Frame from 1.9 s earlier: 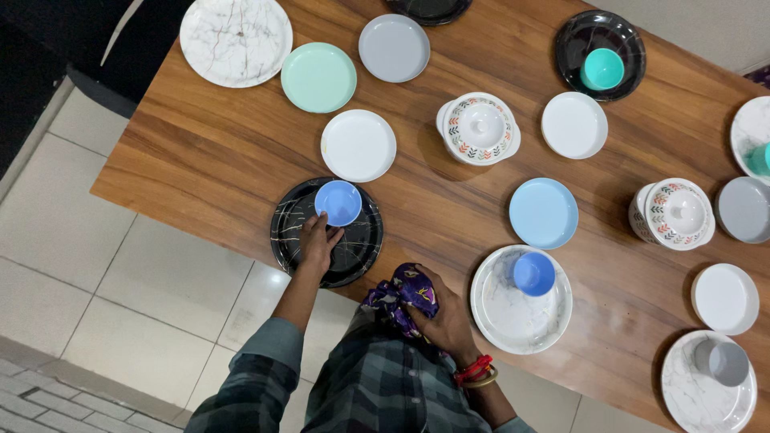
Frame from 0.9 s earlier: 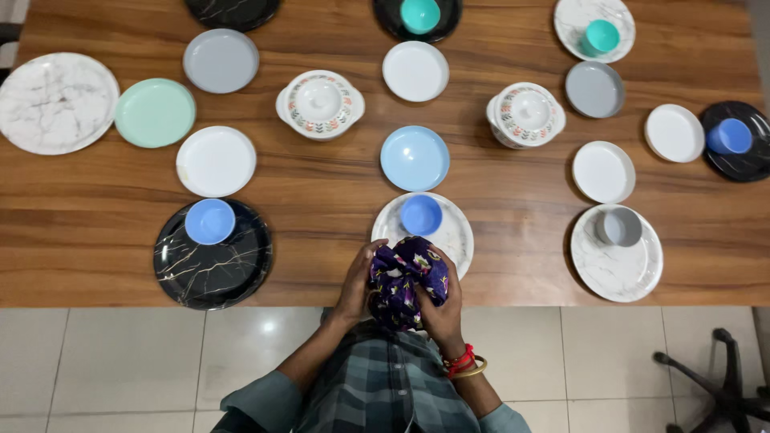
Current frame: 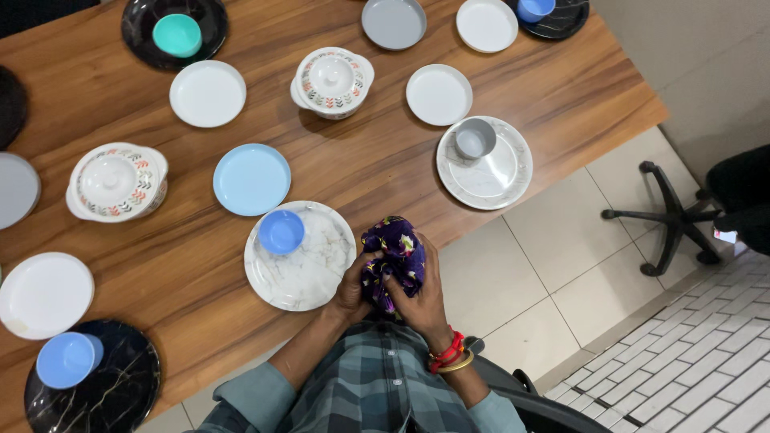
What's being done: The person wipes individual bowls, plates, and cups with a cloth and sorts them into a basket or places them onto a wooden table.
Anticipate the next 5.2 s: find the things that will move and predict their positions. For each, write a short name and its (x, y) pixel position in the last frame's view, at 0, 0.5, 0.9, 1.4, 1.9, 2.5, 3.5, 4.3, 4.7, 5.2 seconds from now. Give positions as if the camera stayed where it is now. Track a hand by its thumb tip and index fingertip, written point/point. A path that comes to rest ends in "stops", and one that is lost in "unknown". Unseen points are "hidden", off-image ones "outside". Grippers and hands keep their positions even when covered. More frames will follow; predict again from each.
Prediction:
purple floral cloth: (392, 262) (448, 227) (522, 184) (605, 157) (682, 156) outside outside outside outside outside
left hand: (378, 252)/(399, 248) (446, 189)/(470, 196) (516, 134)/(544, 154) (594, 119)/(615, 136) (672, 137)/(679, 165) outside outside outside outside outside
right hand: (387, 274)/(415, 232) (436, 253)/(484, 196) (505, 211)/(552, 161) (592, 177)/(637, 139) (664, 175)/(724, 142) outside outside outside outside outside

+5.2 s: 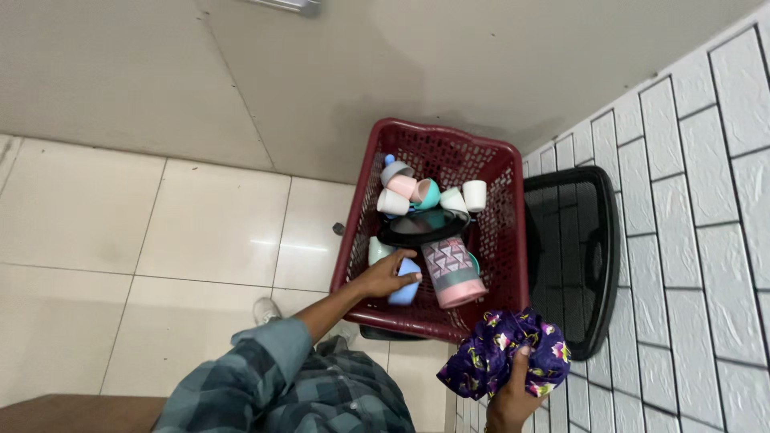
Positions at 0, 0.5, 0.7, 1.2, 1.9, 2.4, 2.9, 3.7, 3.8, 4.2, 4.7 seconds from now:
purple floral cloth: (505, 354) (239, 289) (120, 290) (104, 252) outside outside outside outside outside outside outside
small blue bowl: (405, 281) (278, 289) (208, 293) outside outside outside outside hidden hidden outside outside
left hand: (418, 279)/(413, 250) (271, 297)/(286, 282) (190, 296)/(210, 280) outside outside outside outside outside unknown
right hand: (525, 350)/(537, 339) (246, 324)/(261, 244) (130, 325)/(103, 247) (117, 259)/(99, 244) outside outside outside outside outside outside outside

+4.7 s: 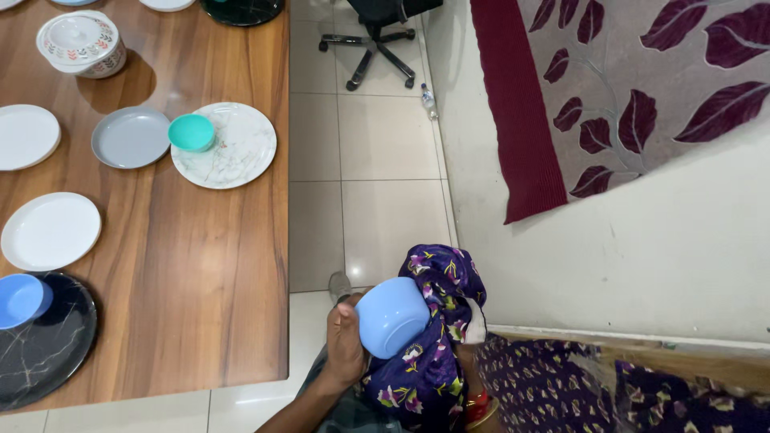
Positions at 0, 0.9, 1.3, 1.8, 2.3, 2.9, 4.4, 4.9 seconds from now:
purple floral cloth: (433, 331) (360, 162) (410, 63) outside (419, 23) outside outside outside
small blue bowl: (391, 316) (296, 36) outside outside outside outside outside outside
left hand: (345, 302)/(376, 319) (295, 110)/(329, 121) (314, 48)/(341, 54) (377, 4)/(395, 4) outside outside outside outside
right hand: (425, 332)/(435, 301) (361, 164)/(353, 151) (408, 69)/(393, 64) (409, 33)/outside (422, 26)/(410, 24) outside outside outside

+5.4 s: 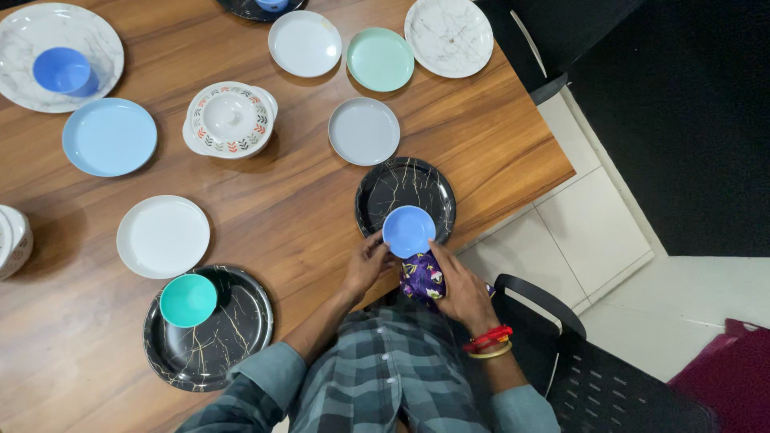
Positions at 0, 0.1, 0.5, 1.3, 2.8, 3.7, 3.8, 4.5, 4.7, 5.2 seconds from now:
purple floral cloth: (423, 277) (424, 265) (435, 248) (449, 232) (325, 357) outside outside outside outside outside
small blue bowl: (409, 231) (403, 217) (397, 191) (395, 181) stops
left hand: (388, 245)/(392, 232) (384, 230)/(384, 218) (385, 206)/(380, 196) (395, 197)/(373, 201) (318, 346)/(337, 320) outside outside outside outside outside
right hand: (428, 291)/(430, 241) (433, 282)/(436, 229) (448, 263)/(444, 218) (465, 244)/(444, 205) (354, 379)/(305, 354) outside outside outside outside outside

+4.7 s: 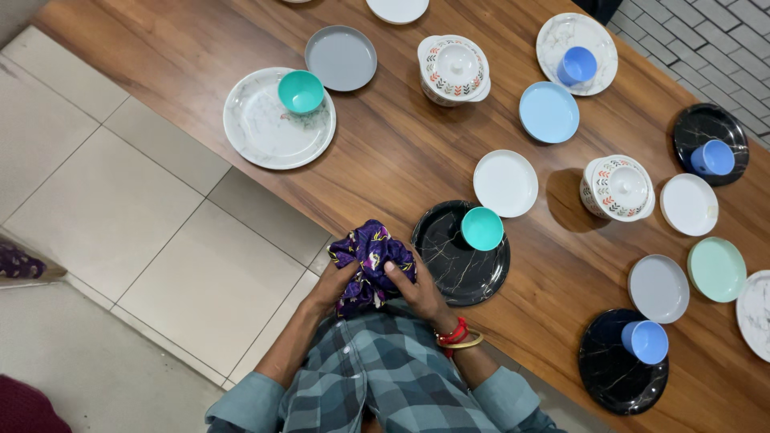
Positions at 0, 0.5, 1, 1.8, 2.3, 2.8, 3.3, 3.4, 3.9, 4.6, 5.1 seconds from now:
purple floral cloth: (371, 265) (373, 248) (339, 256) (356, 306) (374, 330) (382, 332) (395, 314) (397, 313) (399, 311) (400, 303) (395, 306)
left hand: (363, 257)/(374, 248) (367, 239)/(377, 241) (341, 227)/(348, 231) (376, 285)/(379, 293) (391, 296)/(394, 307) (396, 298)/(397, 308) (406, 283)/(403, 282) (407, 282)/(406, 283) (414, 279)/(411, 275) (416, 277)/(412, 278) (413, 278)/(403, 281)
right hand: (388, 265)/(387, 241) (394, 241)/(395, 232) (387, 270)/(407, 265) (417, 299)/(436, 282) (417, 318)/(434, 291) (438, 321)/(464, 305) (458, 308)/(490, 304) (460, 306)/(491, 300) (506, 244)/(529, 222) (495, 243)/(510, 219) (495, 251)/(504, 224)

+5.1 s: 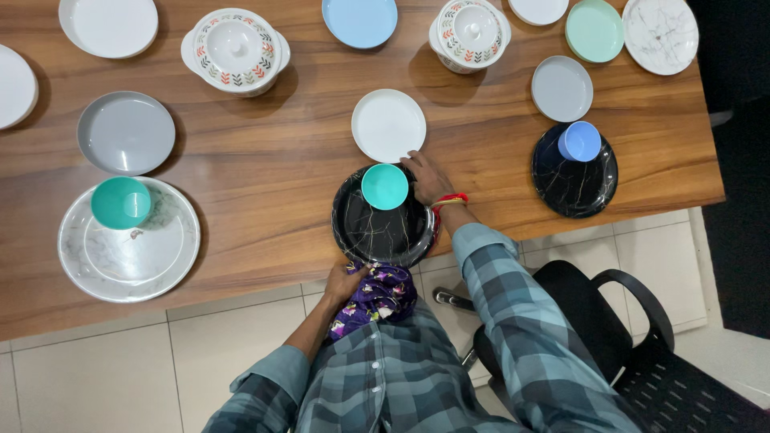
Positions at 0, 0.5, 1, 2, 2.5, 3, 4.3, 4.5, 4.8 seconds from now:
purple floral cloth: (375, 298) (389, 302) (394, 303) (397, 299) (397, 299) (396, 299) (395, 297) (397, 301) (398, 305)
black marble-pattern plate: (385, 218) (392, 223) (393, 223) (394, 223) (394, 224) (395, 224) (393, 224) (393, 230) (394, 235)
small teal bowl: (384, 186) (389, 192) (391, 193) (390, 193) (390, 194) (390, 192) (389, 195) (388, 201) (389, 206)
small white plate: (389, 125) (401, 131) (390, 132) (386, 131) (385, 132) (386, 132) (385, 133) (383, 139) (383, 144)
left hand: (369, 266)/(366, 272) (378, 273)/(373, 272) (381, 273)/(373, 271) (382, 272)/(381, 275) (381, 273)/(382, 276) (381, 272)/(384, 276) (379, 274)/(380, 275) (380, 280)/(385, 281) (380, 286)/(384, 286)
right hand: (414, 185)/(402, 157) (426, 189)/(405, 166) (427, 187)/(400, 168) (425, 192)/(397, 168) (425, 191)/(397, 168) (423, 191)/(396, 168) (415, 188)/(395, 170) (409, 193)/(394, 175) (412, 198)/(395, 181)

